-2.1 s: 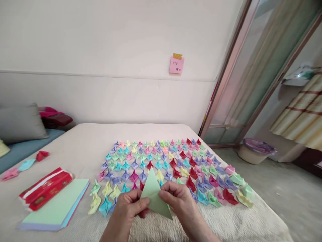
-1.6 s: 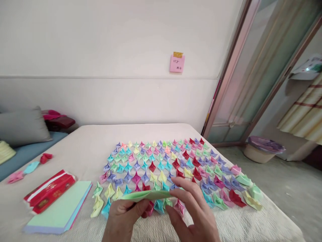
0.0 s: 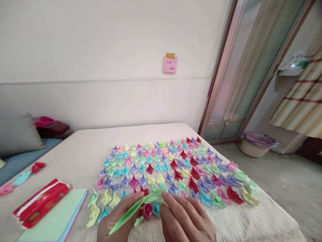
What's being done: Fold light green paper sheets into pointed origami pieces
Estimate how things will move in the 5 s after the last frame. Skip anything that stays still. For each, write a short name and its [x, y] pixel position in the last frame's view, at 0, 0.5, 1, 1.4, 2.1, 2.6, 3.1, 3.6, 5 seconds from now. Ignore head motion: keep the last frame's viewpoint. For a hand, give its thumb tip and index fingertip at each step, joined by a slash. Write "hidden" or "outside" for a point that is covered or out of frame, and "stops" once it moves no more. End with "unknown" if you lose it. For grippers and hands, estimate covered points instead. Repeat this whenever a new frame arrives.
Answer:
light green origami paper: [138, 205] [142, 210] [141, 212] [144, 214] [147, 220] [157, 209] [153, 222] [153, 209] [150, 208]
right hand: [166, 208]/[161, 206] [167, 207]/[162, 196] [167, 208]/[162, 205] [169, 206]/[165, 208] [169, 208]/[160, 212] [163, 210]/[166, 217] [158, 217]/[161, 221] [163, 201]/[166, 205] [154, 212]/[163, 209]

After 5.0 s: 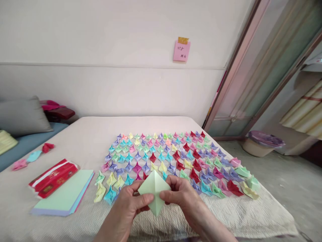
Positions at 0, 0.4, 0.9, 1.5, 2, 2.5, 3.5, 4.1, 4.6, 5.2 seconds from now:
light green origami paper: [155, 191] [154, 186] [157, 185] [155, 194] [152, 196] [150, 193] [156, 177] [159, 172] [158, 175] [162, 174]
left hand: [156, 193]/[157, 182] [157, 191]/[150, 189] [151, 187]/[139, 170] [156, 196]/[153, 186] [151, 188]/[151, 189] [150, 185]/[153, 184] [160, 188]/[160, 193] [149, 177]/[150, 188] [162, 185]/[159, 195] [162, 183]/[160, 192]
right hand: [159, 194]/[168, 193] [159, 193]/[171, 188] [161, 192]/[163, 184] [157, 202]/[158, 203] [161, 187]/[163, 195] [151, 199]/[149, 192] [155, 186]/[155, 192] [157, 183]/[160, 191] [166, 177]/[171, 190] [168, 179]/[168, 163]

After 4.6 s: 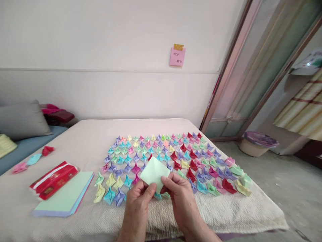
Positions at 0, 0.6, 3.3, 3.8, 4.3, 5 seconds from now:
light green origami paper: [155, 173] [158, 172] [155, 183] [155, 188] stops
left hand: [158, 182]/[156, 192] [158, 180]/[156, 188] [152, 188]/[152, 182] [152, 190]/[152, 186] [150, 187]/[152, 185] [145, 191]/[148, 193]
right hand: [162, 175]/[166, 186] [163, 177]/[164, 162] [159, 186]/[160, 193] [158, 189]/[161, 193] [156, 187]/[157, 189] [166, 189]/[162, 191]

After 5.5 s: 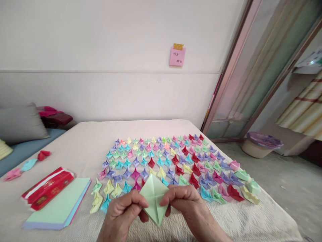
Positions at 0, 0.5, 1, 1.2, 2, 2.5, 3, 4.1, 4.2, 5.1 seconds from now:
light green origami paper: [155, 199] [154, 197] [154, 195] [154, 193] [150, 188] [150, 189] [150, 189] [157, 202] stops
left hand: [142, 202]/[146, 208] [142, 200]/[146, 209] [145, 207]/[145, 209] [151, 207]/[145, 207] [157, 203]/[157, 198] [154, 200]/[156, 194] [156, 201]/[156, 199] [154, 198]/[152, 203] [153, 196]/[150, 207] [141, 187]/[146, 191]
right hand: [169, 203]/[162, 206] [169, 205]/[160, 208] [172, 206]/[158, 208] [173, 205]/[158, 207] [160, 203]/[156, 208] [160, 185]/[162, 202] [159, 189]/[161, 196] [155, 202]/[152, 201] [156, 203]/[151, 202] [153, 204]/[152, 205]

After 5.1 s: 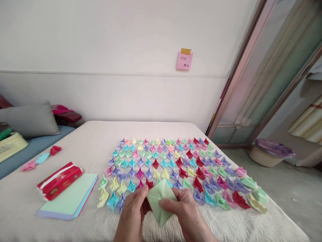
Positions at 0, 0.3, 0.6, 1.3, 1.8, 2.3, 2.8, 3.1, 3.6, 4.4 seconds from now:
light green origami paper: [162, 201] [163, 195] [161, 194] [152, 186] [164, 227] [165, 209] [160, 200] [161, 200] [163, 208] [162, 208]
left hand: [148, 184]/[152, 189] [165, 207]/[166, 209] [162, 203]/[165, 202] [147, 187]/[149, 192] [152, 220]/[157, 215] [166, 216]/[164, 209] [158, 196]/[157, 207] [157, 196]/[156, 206] [153, 200]/[155, 192] [151, 211]/[159, 218]
right hand: [159, 201]/[158, 202] [161, 196]/[160, 202] [162, 196]/[167, 203] [162, 219]/[159, 218] [160, 226]/[157, 227] [167, 209]/[165, 209] [165, 201]/[169, 203] [166, 197]/[165, 203] [172, 197]/[168, 195] [177, 215]/[170, 213]

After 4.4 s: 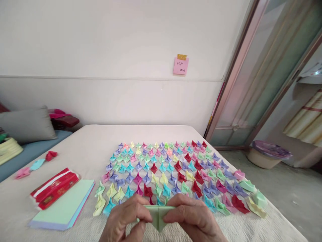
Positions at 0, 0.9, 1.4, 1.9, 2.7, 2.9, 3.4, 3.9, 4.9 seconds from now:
light green origami paper: [158, 216] [153, 209] [154, 220] [154, 217] [156, 215] [156, 220] [158, 215] [159, 216] [163, 215]
left hand: [148, 219]/[156, 226] [160, 215]/[161, 217] [163, 223]/[169, 222] [155, 220]/[151, 220] [158, 219]/[153, 212] [159, 216]/[152, 222] [159, 215]/[153, 219] [156, 215]/[157, 219] [151, 217]/[156, 223]
right hand: [174, 222]/[167, 221] [173, 219]/[160, 218] [159, 220]/[157, 219] [163, 215]/[161, 226] [162, 215]/[163, 229] [160, 216]/[162, 232] [160, 213]/[163, 229] [162, 212]/[163, 225] [170, 212]/[172, 215]

